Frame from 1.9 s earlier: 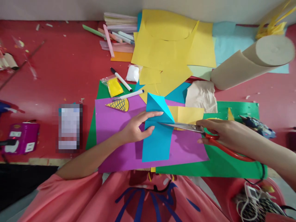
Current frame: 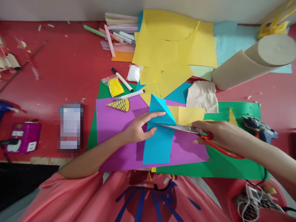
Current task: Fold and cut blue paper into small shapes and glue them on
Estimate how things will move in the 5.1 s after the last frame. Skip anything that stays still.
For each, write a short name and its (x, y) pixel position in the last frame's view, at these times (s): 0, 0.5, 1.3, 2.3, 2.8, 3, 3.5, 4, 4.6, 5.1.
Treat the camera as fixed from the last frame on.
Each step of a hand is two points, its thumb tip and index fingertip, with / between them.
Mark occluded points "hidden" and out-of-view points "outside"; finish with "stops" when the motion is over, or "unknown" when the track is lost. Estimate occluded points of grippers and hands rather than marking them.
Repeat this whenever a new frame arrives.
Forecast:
scissors with red and yellow handles: (200, 131) (198, 131) (197, 131) (195, 132) (201, 111) (199, 96) (195, 94) (199, 95) stops
creased blue paper square: (160, 112) (161, 112) (161, 112) (162, 113) (148, 100) (147, 101) (150, 107) (159, 120) (162, 116) (162, 114)
flat blue paper rectangle: (158, 146) (158, 146) (156, 146) (156, 145) (159, 136) stops
left hand: (156, 128)/(164, 114) (155, 128)/(165, 114) (156, 128)/(166, 114) (156, 128)/(167, 116) (148, 114)/(151, 98) (149, 113)/(152, 100) (150, 113)/(152, 113) (155, 124)/(157, 126) (154, 118)/(156, 112) (154, 116)/(152, 103)
right hand: (193, 137)/(190, 128) (191, 139)/(187, 129) (191, 138)/(186, 128) (190, 138)/(186, 129) (197, 117)/(197, 108) (199, 105)/(199, 94) (199, 101)/(192, 102) (172, 113)/(165, 109) (168, 120)/(168, 107) (169, 117)/(169, 107)

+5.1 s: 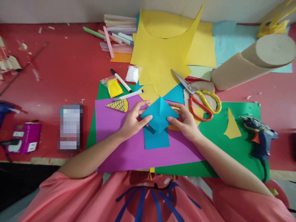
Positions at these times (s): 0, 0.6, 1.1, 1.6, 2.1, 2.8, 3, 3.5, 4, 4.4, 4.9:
creased blue paper square: (160, 115) (166, 111) (161, 113) (159, 115) (161, 114) (161, 121) (160, 122) (156, 120) stops
left hand: (152, 117)/(150, 103) (152, 118)/(151, 105) (148, 117)/(153, 113) (151, 119)/(153, 112) (151, 121)/(151, 119) (153, 124)/(150, 126) (153, 123)/(150, 119) (158, 123)/(152, 102) (158, 123)/(153, 103) (158, 124)/(153, 103) (157, 121)/(153, 125)
right hand: (167, 118)/(168, 107) (173, 115)/(171, 120) (173, 122)/(165, 115) (172, 120)/(168, 118) (170, 122)/(172, 121) (165, 127)/(168, 111) (165, 125)/(165, 114) (162, 125)/(164, 119) (161, 123)/(164, 127) stops

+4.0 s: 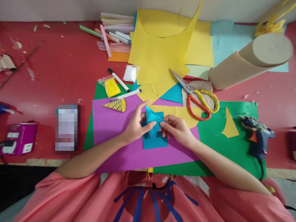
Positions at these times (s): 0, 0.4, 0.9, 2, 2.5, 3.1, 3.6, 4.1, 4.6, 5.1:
left hand: (156, 123)/(151, 102) (155, 123)/(151, 103) (155, 121)/(151, 125) (155, 121)/(149, 125) (154, 119)/(149, 124) (154, 120)/(149, 124) (151, 117)/(145, 123) (149, 115)/(145, 121) (147, 115)/(144, 121) (145, 114)/(142, 118)

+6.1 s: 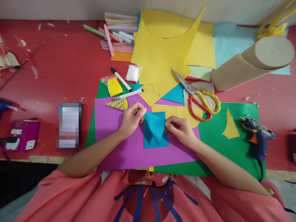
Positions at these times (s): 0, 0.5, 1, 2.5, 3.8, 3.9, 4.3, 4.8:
creased blue paper square: (156, 126) (158, 116) (160, 115) (164, 109) (165, 116) (165, 116) (163, 119) (163, 118)
left hand: (147, 108)/(143, 114) (155, 116)/(146, 125) (157, 118)/(147, 125) (153, 115)/(146, 126) (152, 113)/(155, 116) (149, 111)/(155, 110) (156, 127)/(161, 115) (155, 118)/(155, 116)
right hand: (164, 123)/(166, 128) (167, 120)/(168, 125) (168, 118)/(170, 125) (170, 117)/(172, 124) (166, 120)/(168, 125) (167, 119)/(169, 124) (166, 121)/(169, 125) (164, 123)/(169, 125)

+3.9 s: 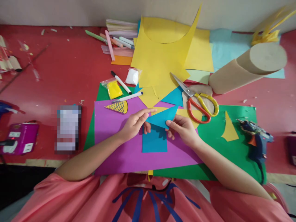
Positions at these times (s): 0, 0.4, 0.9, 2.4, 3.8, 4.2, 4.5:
creased blue paper square: (164, 118) (162, 121) (162, 121) (163, 125) (155, 131) stops
left hand: (148, 114)/(154, 113) (156, 129)/(160, 118) (154, 120)/(154, 118) (158, 136)/(167, 124) (158, 124)/(158, 119) stops
right hand: (166, 121)/(168, 126) (165, 123)/(169, 128) (163, 125)/(168, 127) (167, 121)/(167, 112) (159, 126)/(164, 134) (160, 125)/(162, 130) (160, 124)/(161, 127)

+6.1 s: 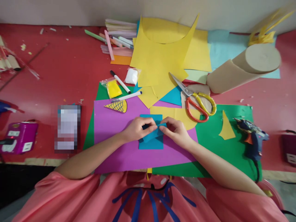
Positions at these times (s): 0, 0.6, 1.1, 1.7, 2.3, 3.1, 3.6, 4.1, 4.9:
creased blue paper square: (153, 133) (157, 129) (158, 126) (158, 123) (158, 115) (163, 118) (166, 116) (166, 117) (159, 113)
left hand: (156, 126)/(152, 130) (154, 122)/(151, 128) (153, 118)/(150, 123) (152, 116)/(149, 121) (149, 111)/(144, 116) (156, 124)/(155, 116) (162, 123)/(160, 114) (166, 131)/(164, 113) (155, 114)/(156, 109)
right hand: (159, 126)/(161, 128) (164, 122)/(164, 126) (165, 119)/(167, 124) (168, 115)/(170, 120) (165, 119)/(164, 122) (164, 120)/(169, 126) (165, 118)/(172, 123) (163, 123)/(169, 125) (169, 117)/(172, 107)

